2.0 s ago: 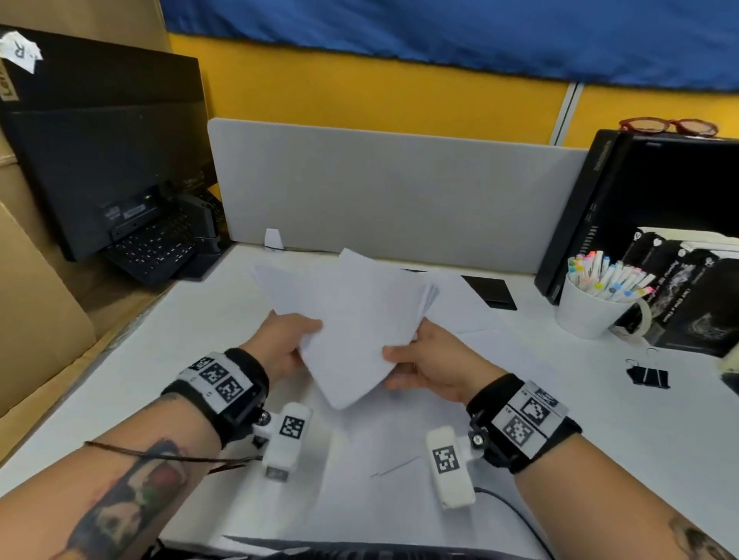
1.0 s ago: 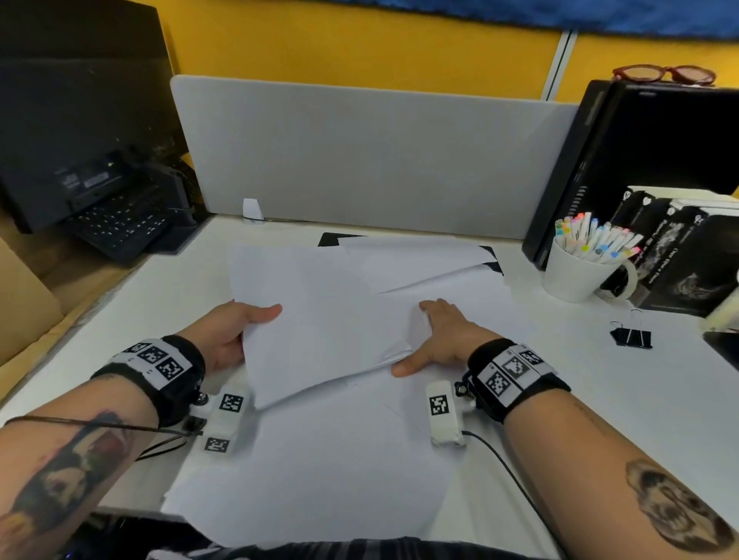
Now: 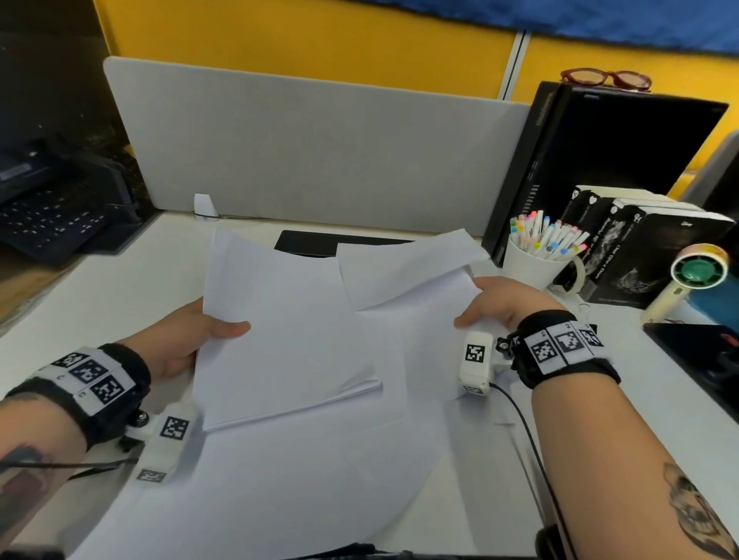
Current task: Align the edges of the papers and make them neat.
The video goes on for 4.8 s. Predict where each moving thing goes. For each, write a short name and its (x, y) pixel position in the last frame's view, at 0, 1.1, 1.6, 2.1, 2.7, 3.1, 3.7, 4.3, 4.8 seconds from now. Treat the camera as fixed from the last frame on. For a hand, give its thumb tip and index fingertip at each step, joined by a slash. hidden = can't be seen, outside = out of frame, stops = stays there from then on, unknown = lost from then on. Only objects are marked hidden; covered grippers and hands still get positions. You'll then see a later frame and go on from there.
stack of white paper: (286, 333) (283, 336) (280, 335) (304, 341) (309, 338) (306, 344) (298, 317) (320, 219) (315, 236)
small bunch of white sheets: (418, 294) (388, 114) (272, 312) hidden hidden hidden hidden hidden hidden
left hand: (256, 336)/(257, 307) (250, 297)/(252, 308) (230, 274)/(253, 294) (230, 313)/(255, 314) (246, 298)/(256, 313) (261, 319)/(262, 319) (263, 307)/(264, 279) (260, 262)/(251, 223) (259, 215)/(256, 168)
right hand: (445, 332)/(459, 306) (485, 216)/(462, 177) (332, 394)/(310, 360) (381, 305)/(403, 300) (405, 314)/(412, 309) (378, 316)/(383, 320) (358, 294)/(391, 294) (380, 262)/(384, 230) (365, 218)/(389, 180)

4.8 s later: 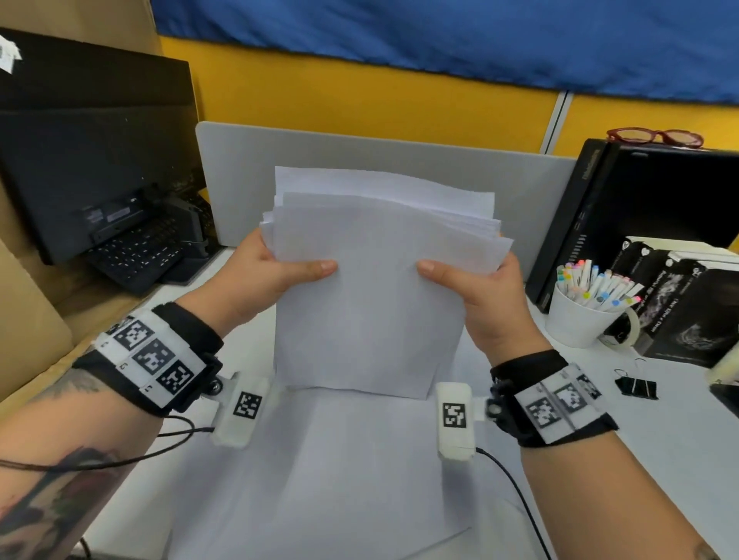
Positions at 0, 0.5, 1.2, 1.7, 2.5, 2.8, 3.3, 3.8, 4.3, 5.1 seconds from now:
stack of white paper: (375, 283) (373, 287) (343, 355) (339, 368) (339, 369) (336, 369) (339, 369) (342, 369) (331, 384) (341, 369)
white paper sheet: (447, 301) (447, 301) (447, 301) (454, 309) (425, 318) (412, 317) (416, 317) (404, 301) (278, 316) hidden
left hand: (331, 265)/(326, 221) (338, 264)/(333, 187) (310, 344)/(310, 340) (302, 362)/(302, 362) (301, 365)/(302, 363) (299, 363)/(301, 362) (300, 364)/(301, 362) (300, 364)/(303, 361) (258, 301)/(306, 340) (300, 369)/(299, 366)
right hand: (422, 269)/(444, 234) (426, 268)/(448, 215) (419, 319)/(422, 322) (413, 358)/(441, 330) (418, 347)/(433, 336) (401, 349)/(425, 342) (409, 335)/(426, 330) (399, 330)/(414, 316) (366, 325)/(335, 324) (460, 365)/(497, 345)

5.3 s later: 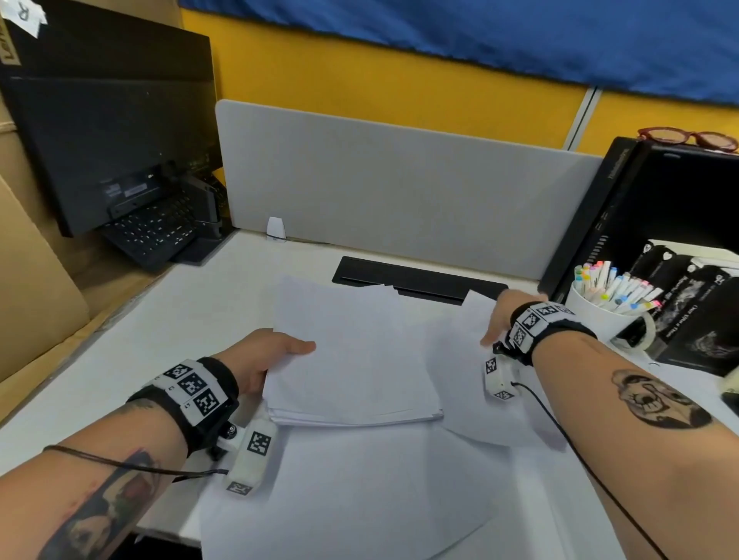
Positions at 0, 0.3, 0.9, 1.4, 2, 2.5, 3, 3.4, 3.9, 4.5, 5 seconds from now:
stack of white paper: (352, 356) (351, 358) (346, 357) (351, 357) (354, 361) (350, 357) (353, 358) (350, 376) (320, 329) (283, 327) (297, 344)
white paper sheet: (473, 364) (454, 255) (334, 348) hidden hidden hidden hidden hidden hidden hidden hidden
white paper sheet: hidden hidden hidden hidden (490, 403) (458, 386) (442, 295) (308, 285) hidden hidden hidden
white paper sheet: (344, 487) (344, 487) (344, 487) (344, 487) (344, 487) (344, 487) (344, 487) (344, 487) (344, 487) (449, 421) (447, 375)
left hand: (312, 355)/(310, 354) (307, 318)/(309, 339) (318, 342)/(313, 350) (317, 361)/(315, 353) (316, 334)/(316, 340) (314, 349)/(316, 349) (314, 350)/(313, 351) (257, 284)/(314, 318) (295, 320)/(292, 311) (246, 326)/(241, 326) (269, 354)/(261, 342)
right hand: (475, 348)/(507, 327) (486, 214)/(475, 207) (322, 386)/(333, 385) (436, 357)/(465, 344) (476, 258)/(480, 259) (429, 350)/(453, 343) (484, 238)/(483, 238) (386, 312)/(384, 300) (400, 370)/(414, 326) (421, 357)/(457, 326) (453, 356)/(479, 346)

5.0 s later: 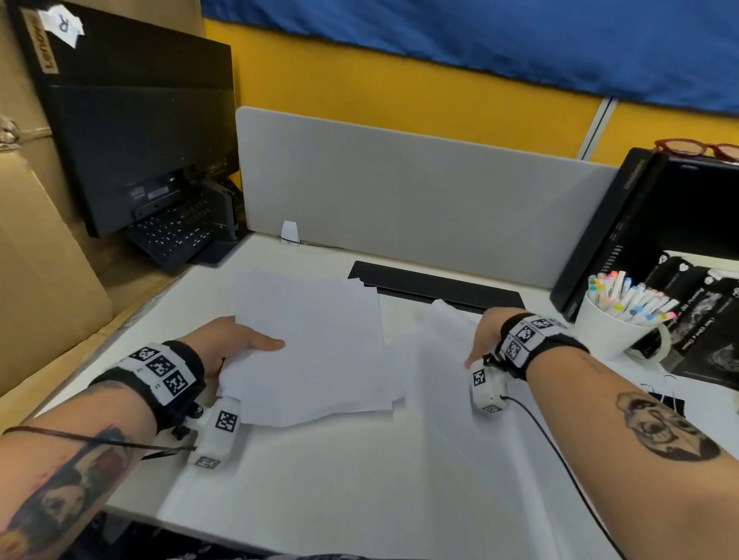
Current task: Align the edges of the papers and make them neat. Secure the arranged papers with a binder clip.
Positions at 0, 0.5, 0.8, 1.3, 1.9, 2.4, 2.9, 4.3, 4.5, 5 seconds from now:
stack of white paper: (312, 346) (320, 353) (314, 359) (347, 263) (390, 286) (391, 289) (391, 287) (410, 231) (396, 288) (396, 290)
white paper sheet: (462, 381) (390, 210) (314, 313) hidden hidden hidden hidden hidden hidden hidden
left hand: (285, 355)/(276, 343) (235, 276)/(277, 324) (250, 268)/(281, 328) (296, 285)/(293, 253) (360, 216)/(360, 137) (348, 220)/(359, 189) (349, 231)/(351, 184) (373, 212)/(360, 187) (362, 253)/(338, 228) (359, 233)/(344, 213)
right hand: (466, 363)/(492, 354) (426, 202)/(428, 197) (364, 300)/(373, 302) (386, 267)/(391, 255) (448, 247)/(457, 162) (456, 245)/(470, 213) (451, 245)/(466, 209) (457, 209)/(470, 200) (444, 271)/(464, 246) (440, 269)/(469, 243)

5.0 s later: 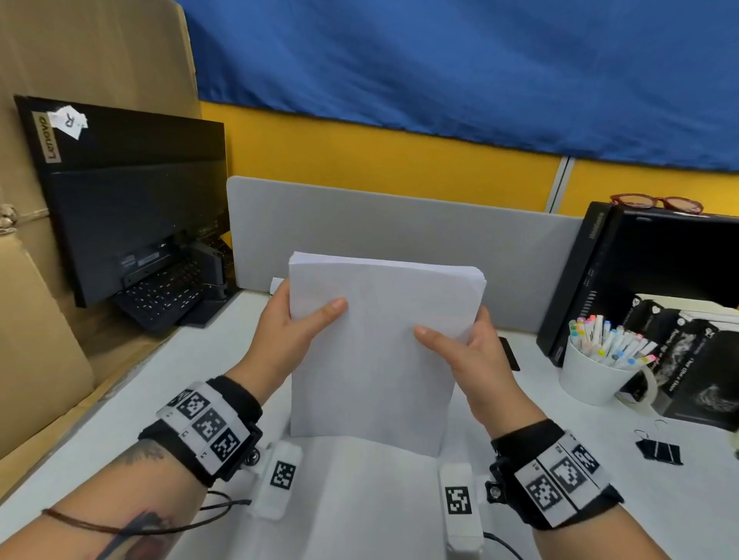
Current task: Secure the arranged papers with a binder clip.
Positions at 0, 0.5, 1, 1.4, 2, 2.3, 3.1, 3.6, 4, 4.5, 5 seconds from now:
stack of white paper: (379, 350) (377, 350) (378, 354) (381, 355) (380, 356) (385, 322) (407, 360) (403, 357) stops
left hand: (339, 298)/(326, 277) (352, 325)/(333, 286) (349, 341)/(337, 310) (344, 311)/(338, 294) (341, 324)/(339, 300) (327, 350)/(316, 332) (340, 368)/(337, 342) (346, 360)/(345, 337) (354, 316)/(345, 303) (349, 313)/(340, 299) (352, 329)/(342, 285)
right hand: (420, 328)/(446, 300) (382, 291)/(400, 227) (378, 311)/(409, 281) (359, 317)/(377, 264) (334, 293)/(324, 257) (402, 250)/(411, 241) (458, 401)/(456, 373) (453, 405)/(453, 383) (476, 335)/(493, 294) (475, 327)/(473, 288) (411, 329)/(423, 304)

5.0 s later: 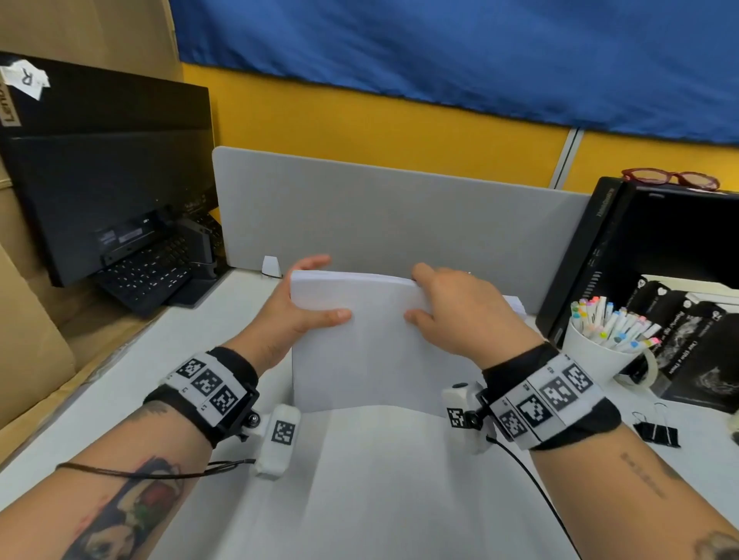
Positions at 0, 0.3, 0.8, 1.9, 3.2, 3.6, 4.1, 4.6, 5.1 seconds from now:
stack of white paper: (395, 344) (404, 334) (407, 346) (407, 347) (462, 321) (468, 344) (479, 343) (479, 343) (571, 248)
left hand: (346, 311)/(335, 265) (349, 322)/(346, 307) (361, 346)/(353, 320) (357, 323)/(353, 297) (410, 271)/(402, 250) (437, 313)/(434, 284) (450, 282)/(453, 244) (439, 266)/(448, 246) (521, 153)/(529, 139)
right hand: (408, 312)/(421, 285) (414, 298)/(423, 277) (397, 313)/(401, 286) (360, 324)/(347, 251) (504, 319)/(517, 291) (500, 360)/(515, 332) (548, 303)/(549, 256) (546, 307)/(566, 273) (668, 188)/(703, 165)

